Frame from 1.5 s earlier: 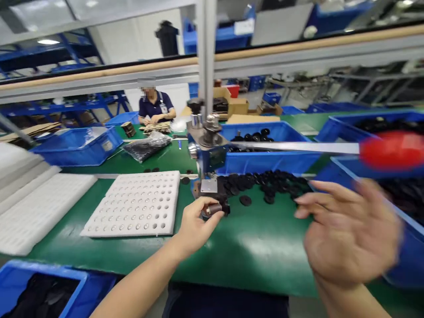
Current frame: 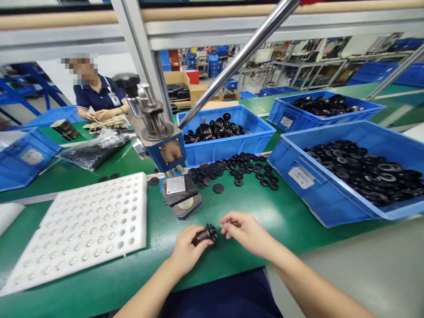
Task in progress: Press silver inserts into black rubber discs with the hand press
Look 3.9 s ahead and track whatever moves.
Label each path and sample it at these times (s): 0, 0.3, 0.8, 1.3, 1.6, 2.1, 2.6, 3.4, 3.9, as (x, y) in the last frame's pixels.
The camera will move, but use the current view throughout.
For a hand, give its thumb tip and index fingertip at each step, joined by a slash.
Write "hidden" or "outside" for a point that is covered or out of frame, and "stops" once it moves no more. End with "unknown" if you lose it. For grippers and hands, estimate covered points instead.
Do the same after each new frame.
steel press lever with red knob: (242, 60) (242, 60) (232, 127) (225, 173) (219, 171) (223, 165) (232, 172) (233, 68) (233, 68)
metal insert with black discs fitted: (205, 235) (174, 206) (174, 180) (175, 181) (175, 181) (176, 178) (211, 197) (252, 217) hidden
left hand: (209, 236)/(207, 232) (178, 208)/(171, 200) (182, 180)/(170, 190) (180, 179)/(168, 192) (182, 178)/(171, 192) (182, 181)/(172, 190) unknown
right hand: (226, 222)/(222, 223) (312, 105)/(274, 104) unknown

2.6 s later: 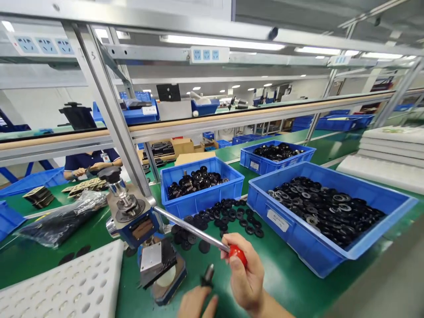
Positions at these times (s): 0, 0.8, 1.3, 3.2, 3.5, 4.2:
steel press lever with red knob: (199, 233) (184, 161) stops
metal insert with black discs fitted: (191, 260) (242, 279) hidden hidden hidden hidden
right hand: (234, 252)/(226, 237) (240, 284)/(234, 274) (223, 187)/(224, 184) (225, 233)/(220, 226) (223, 232)/(220, 227) (213, 239)/(211, 228)

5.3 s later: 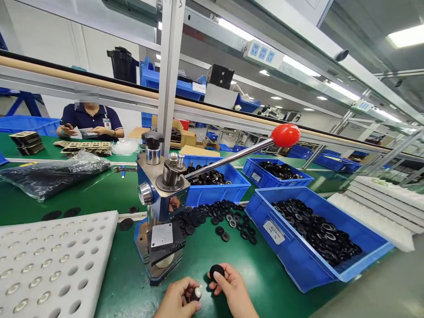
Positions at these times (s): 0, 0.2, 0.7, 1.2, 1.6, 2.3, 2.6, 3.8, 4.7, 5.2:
black rubber disc: (217, 273) (216, 276) (213, 282) (130, 292) (128, 237) stops
cylindrical metal insert with white tip: (196, 294) (195, 295) (192, 288) (195, 290) (193, 294) (194, 294) (195, 293) (195, 292) (194, 290) (193, 285)
black rubber disc: hidden hidden hidden hidden hidden hidden (199, 230) (205, 280) (199, 278) (196, 280)
left hand: (198, 310)/(198, 294) (200, 305)/(199, 296) (200, 294)/(195, 290) (194, 304)/(190, 294) (199, 302)/(198, 298) (200, 301)/(197, 296) (200, 299)/(197, 295) (201, 299)/(196, 293) (203, 295)/(195, 294) (201, 290)/(196, 286)
right hand: (213, 272)/(213, 274) (212, 272)/(211, 272) (212, 286)/(211, 290) outside (219, 264)/(216, 263) (199, 231)/(194, 219) (198, 235)/(196, 224) (204, 281)/(196, 276) (206, 290)/(196, 276) (207, 285)/(203, 265)

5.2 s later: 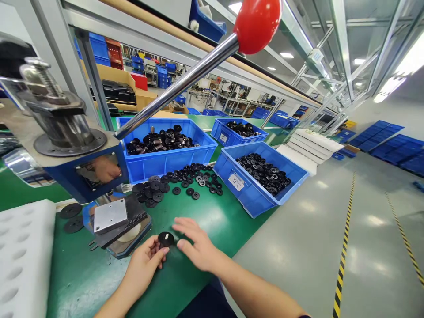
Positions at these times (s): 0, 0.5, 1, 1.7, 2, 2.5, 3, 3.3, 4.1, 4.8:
cylindrical metal insert with white tip: (164, 244) (160, 240) (159, 243) (160, 243) (160, 243) (157, 245) (160, 241) (156, 244) (158, 245) (161, 253)
black rubber disc: (166, 238) (162, 235) (162, 239) (162, 239) (162, 239) (159, 239) (162, 237) (159, 239) (161, 241) (164, 249)
small black disc with silver ring: hidden (200, 198) (200, 213) (189, 226) (189, 227) (185, 231) (201, 222) (198, 227) (194, 230) (168, 249)
left hand: (170, 246)/(168, 242) (167, 241)/(165, 240) (170, 244)/(164, 242) (169, 244)/(165, 242) (169, 244)/(166, 242) (167, 243)/(167, 241) (167, 241)/(163, 242) (167, 240)/(164, 244) (167, 248)/(166, 247) (168, 248)/(168, 253)
right hand: (177, 240)/(172, 225) (200, 204)/(199, 193) (201, 215)/(196, 208) (192, 233)/(186, 218) (188, 233)/(186, 221) (184, 236)/(185, 223) (202, 219)/(200, 214) (196, 231)/(195, 222) (189, 234)/(195, 226) (162, 256)/(163, 243)

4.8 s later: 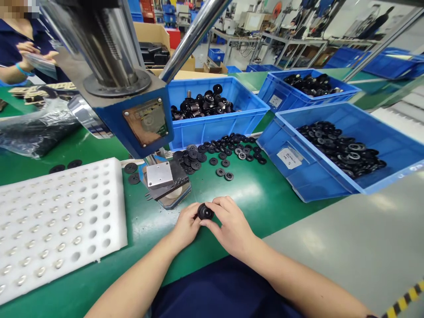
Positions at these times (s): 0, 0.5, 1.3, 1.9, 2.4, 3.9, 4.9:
steel press lever with red knob: (195, 35) (195, 35) (195, 35) (195, 35) (195, 35) (195, 35) (223, 32)
cylindrical metal insert with white tip: (201, 215) (202, 217) (204, 219) (199, 218) (177, 236) (137, 171) (152, 165)
black rubber disc: (204, 212) (205, 214) (210, 215) (205, 213) (178, 231) (149, 178) (159, 173)
small black disc with silver ring: (207, 213) (208, 215) (211, 211) (206, 209) (179, 226) (152, 181) hidden
left hand: (207, 212)/(207, 216) (208, 214)/(209, 218) (213, 219)/(205, 226) (213, 223)/(205, 222) (186, 234)/(176, 227) (151, 167)/(139, 169) (161, 165)/(158, 166)
right hand: (203, 218)/(204, 207) (204, 220)/(203, 209) (225, 200)/(222, 193) (227, 195)/(225, 199) (231, 195)/(227, 200) (228, 198)/(224, 200) unknown

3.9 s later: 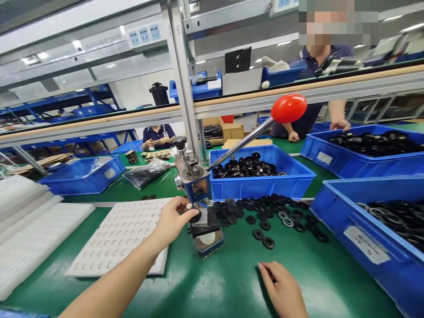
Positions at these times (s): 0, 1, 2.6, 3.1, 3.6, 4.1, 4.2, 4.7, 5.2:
steel press lever with red knob: (253, 136) (250, 138) hidden hidden (243, 211) (242, 212) (243, 211) (264, 176) (247, 127)
cylindrical metal insert with white tip: (189, 209) (197, 208) (193, 210) (196, 208) (195, 210) (199, 209) (199, 209) (184, 226) (193, 270)
black rubber disc: (193, 216) (200, 215) (195, 214) (197, 213) (197, 217) (200, 215) (200, 215) (191, 227) (193, 265)
small black disc with silver ring: (195, 218) hidden hidden hidden hidden hidden hidden (195, 229) (194, 264)
left hand: (196, 208)/(190, 209) (202, 209)/(200, 209) (205, 209)/(201, 210) (206, 210)/(198, 212) (201, 208)/(200, 206) (205, 207)/(200, 204) (205, 207)/(200, 205) (189, 219)/(187, 224) (191, 254)/(189, 262)
right hand: (258, 264)/(258, 269) (319, 89)/(259, 102) unknown

